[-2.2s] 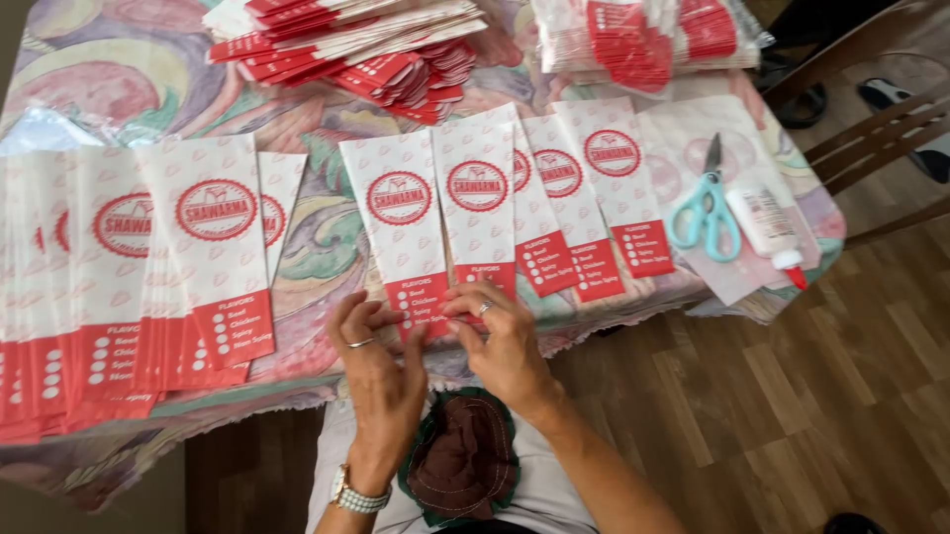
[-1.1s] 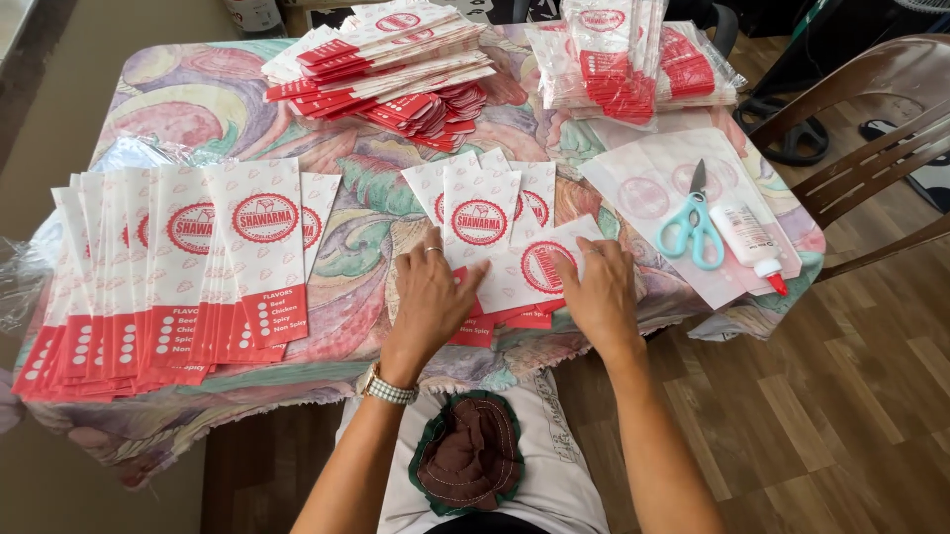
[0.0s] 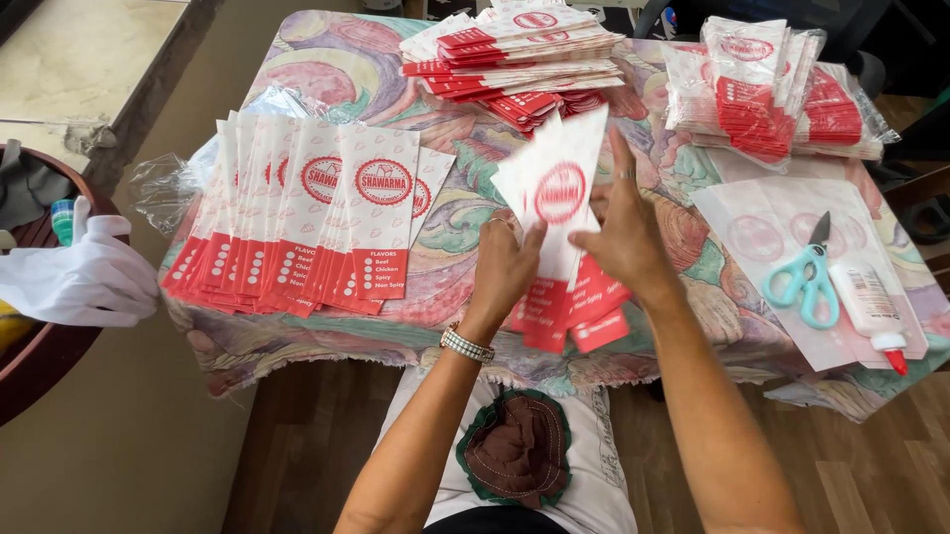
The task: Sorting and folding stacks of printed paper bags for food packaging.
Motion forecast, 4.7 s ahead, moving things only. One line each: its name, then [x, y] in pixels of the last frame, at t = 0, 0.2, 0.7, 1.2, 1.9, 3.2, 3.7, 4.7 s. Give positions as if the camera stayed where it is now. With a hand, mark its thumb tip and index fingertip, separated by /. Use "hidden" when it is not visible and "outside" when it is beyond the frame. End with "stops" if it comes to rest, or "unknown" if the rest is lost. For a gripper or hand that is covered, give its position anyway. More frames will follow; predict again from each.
small bunch of red and white shawarma bags: [561, 230] [528, 193] [484, 203] [523, 211] [560, 250] [563, 274] stops
left hand: [543, 223]/[511, 216] [507, 191]/[519, 200] [512, 221]/[501, 213] [580, 239]/[536, 213] [494, 259]/[466, 195] [508, 270]/[479, 219] stops
right hand: [575, 241]/[622, 129] [544, 197]/[562, 106] [583, 230]/[540, 198] [567, 269]/[630, 218] [622, 293]/[680, 236] [673, 288]/[687, 265] [668, 290]/[679, 278] [666, 279]/[674, 264]

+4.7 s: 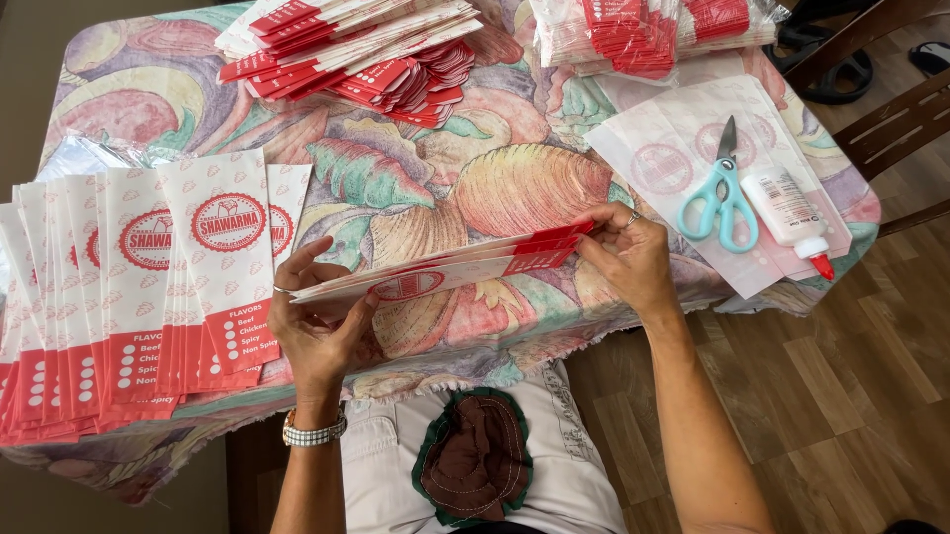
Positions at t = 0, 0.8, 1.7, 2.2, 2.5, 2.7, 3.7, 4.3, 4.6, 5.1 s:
left hand: [377, 291]/[323, 242] [376, 294]/[322, 245] [376, 296]/[322, 247] [374, 298]/[321, 249] [377, 302]/[325, 251] [375, 297]/[326, 248] [377, 293]/[327, 240] [372, 294]/[332, 242] [381, 301]/[345, 248] [376, 301]/[345, 249]
right hand: [569, 242]/[572, 223] [577, 271]/[584, 222] [584, 248]/[584, 230] [582, 251]/[587, 237] [574, 246]/[576, 231] [570, 245]/[571, 230] [583, 252]/[573, 210] [555, 281]/[552, 236] [550, 285]/[556, 213] [556, 290]/[575, 206]

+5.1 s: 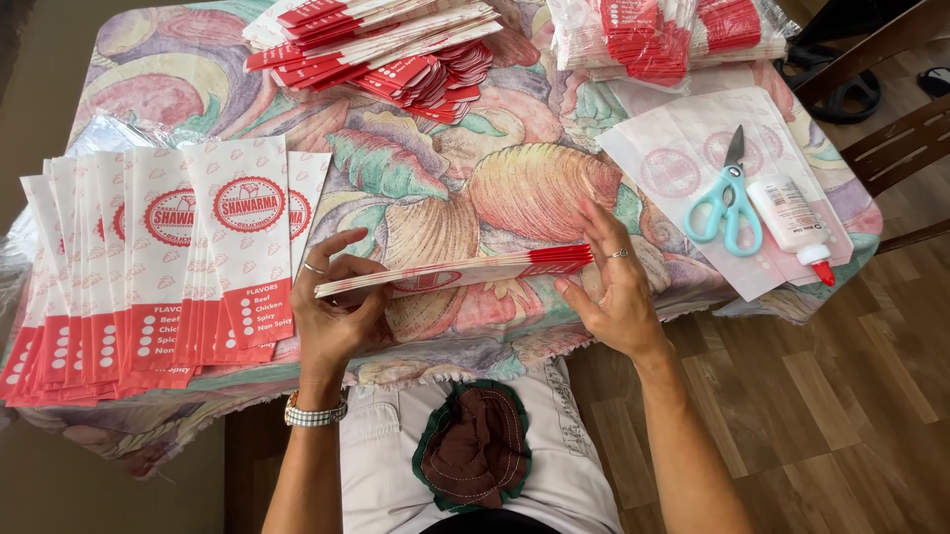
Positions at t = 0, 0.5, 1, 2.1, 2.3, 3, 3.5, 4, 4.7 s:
small bunch of red and white shawarma bags: [454, 273] [444, 239] [434, 244] stops
round brown cloth with green edge: [473, 446] [473, 446] [461, 446] [444, 416] [456, 441] [473, 437] [472, 462] [535, 419] [481, 502]
left hand: [390, 283]/[363, 230] [381, 263]/[333, 208] [441, 419]/[430, 393] [443, 396]/[416, 423] [448, 386]/[433, 422] [465, 381]/[468, 403] [458, 363]/[454, 419] [522, 450]/[553, 374] [489, 392]/[490, 395]
right hand: [564, 282]/[586, 200] [569, 252]/[594, 195] [457, 450]/[463, 440] [477, 447]/[426, 412] [487, 478]/[436, 452] [484, 440]/[479, 435] [495, 483]/[495, 491] [555, 417]/[557, 357] [490, 428]/[467, 387]

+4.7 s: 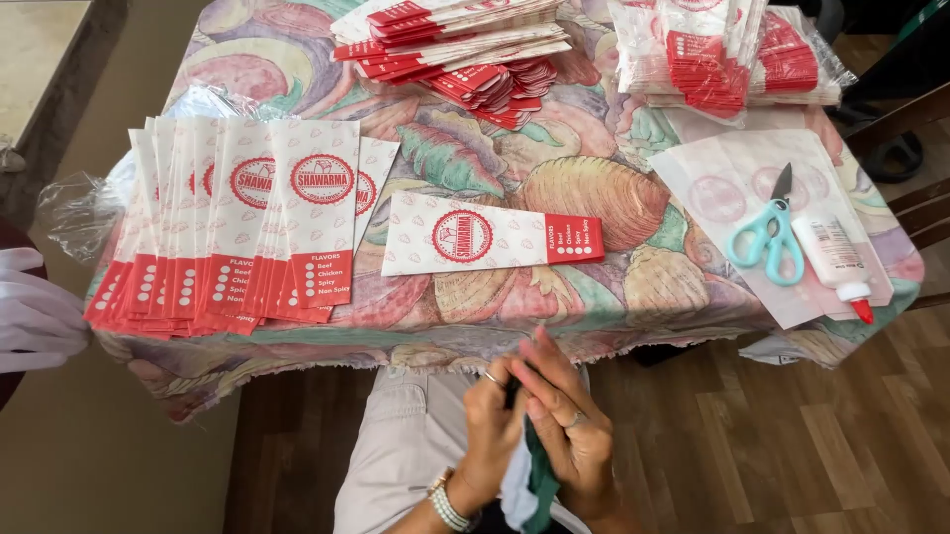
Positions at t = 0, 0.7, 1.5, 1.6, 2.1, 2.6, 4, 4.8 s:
small bunch of red and white shawarma bags: [493, 236] [493, 236] [493, 236] [493, 236] [493, 236] [493, 236] [512, 237] [537, 362]
round brown cloth with green edge: [525, 467] [577, 386] [511, 439] [509, 438] [494, 459] [484, 442] stops
left hand: [528, 378]/[528, 382] [595, 444]/[563, 360] [529, 386]/[487, 417] [524, 386]/[483, 418] [456, 425]/[447, 423] [485, 314]/[468, 297] [454, 237]/[446, 198] [514, 389]/[477, 281]
right hand: [538, 403]/[519, 363] [576, 374]/[571, 358] [517, 411]/[540, 433] [516, 406]/[541, 431] [530, 408]/[528, 401] [615, 256]/[603, 244] [580, 262]/[605, 225] [674, 376]/[737, 325]

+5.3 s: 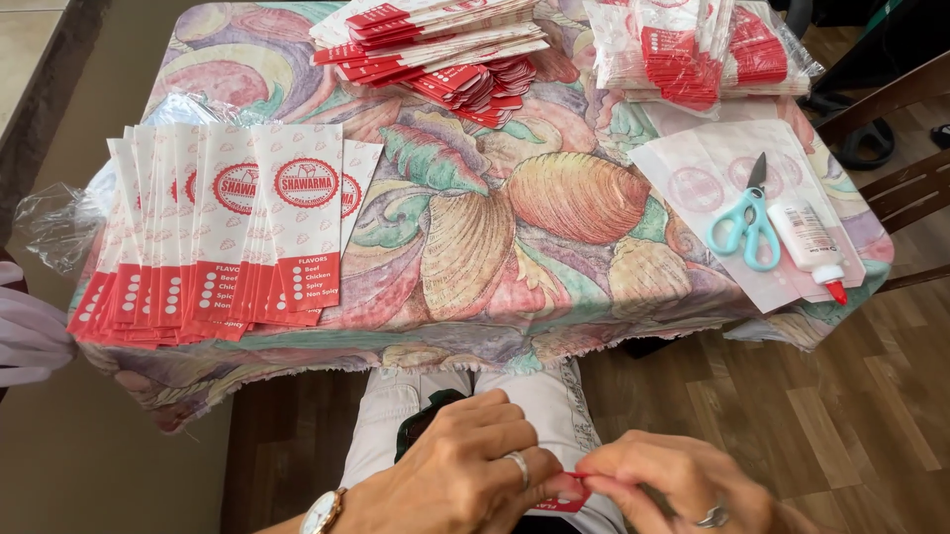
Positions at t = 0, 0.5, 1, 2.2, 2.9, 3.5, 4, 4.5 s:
small bunch of red and white shawarma bags: [561, 494] [552, 456] [546, 440] [523, 411] [493, 255] [474, 259] [369, 187] [284, 215]
large stack of red and white shawarma bags: [227, 231] [227, 231] [227, 231] [227, 231] [227, 231] [227, 231] [248, 222] [243, 228]
left hand: [581, 481]/[536, 478] [549, 445]/[547, 436] [545, 430]/[544, 424] [508, 399]/[511, 399] [370, 245]/[334, 186] [405, 249]/[401, 196] [157, 191]/[111, 221] [226, 183]/[173, 212]
right hand: [591, 471]/[602, 458] [563, 443]/[563, 439] [560, 436]/[559, 421] [608, 397]/[592, 379] [615, 277]/[630, 253] [531, 266]/[497, 251] [369, 216]/[386, 179] [303, 276]/[312, 209]

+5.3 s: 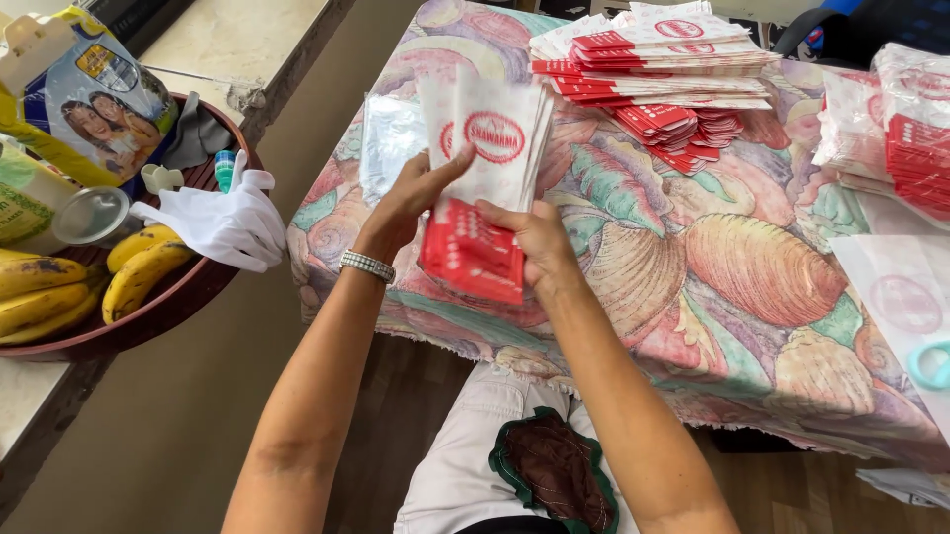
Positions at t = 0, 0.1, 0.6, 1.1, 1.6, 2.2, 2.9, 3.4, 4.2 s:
large stack of red and white shawarma bags: [481, 185] [504, 191] [606, 246] [644, 224] [653, 225] [656, 232] [641, 247] [736, 227] [747, 207]
left hand: [503, 146]/[480, 158] [458, 136]/[459, 179] [555, 272]/[501, 133] [601, 234]/[575, 128] [598, 251]/[570, 134] [595, 257]/[568, 148] [591, 234]/[592, 172] [733, 306]/[752, 162] [750, 293]/[713, 147]
right hand: [472, 205]/[483, 202] [500, 212]/[513, 203] [691, 242]/[673, 226] [642, 306]/[669, 215] [646, 316]/[682, 184] [610, 307]/[691, 158] [649, 290]/[682, 208] [802, 206]/[801, 225] [682, 285]/[746, 203]

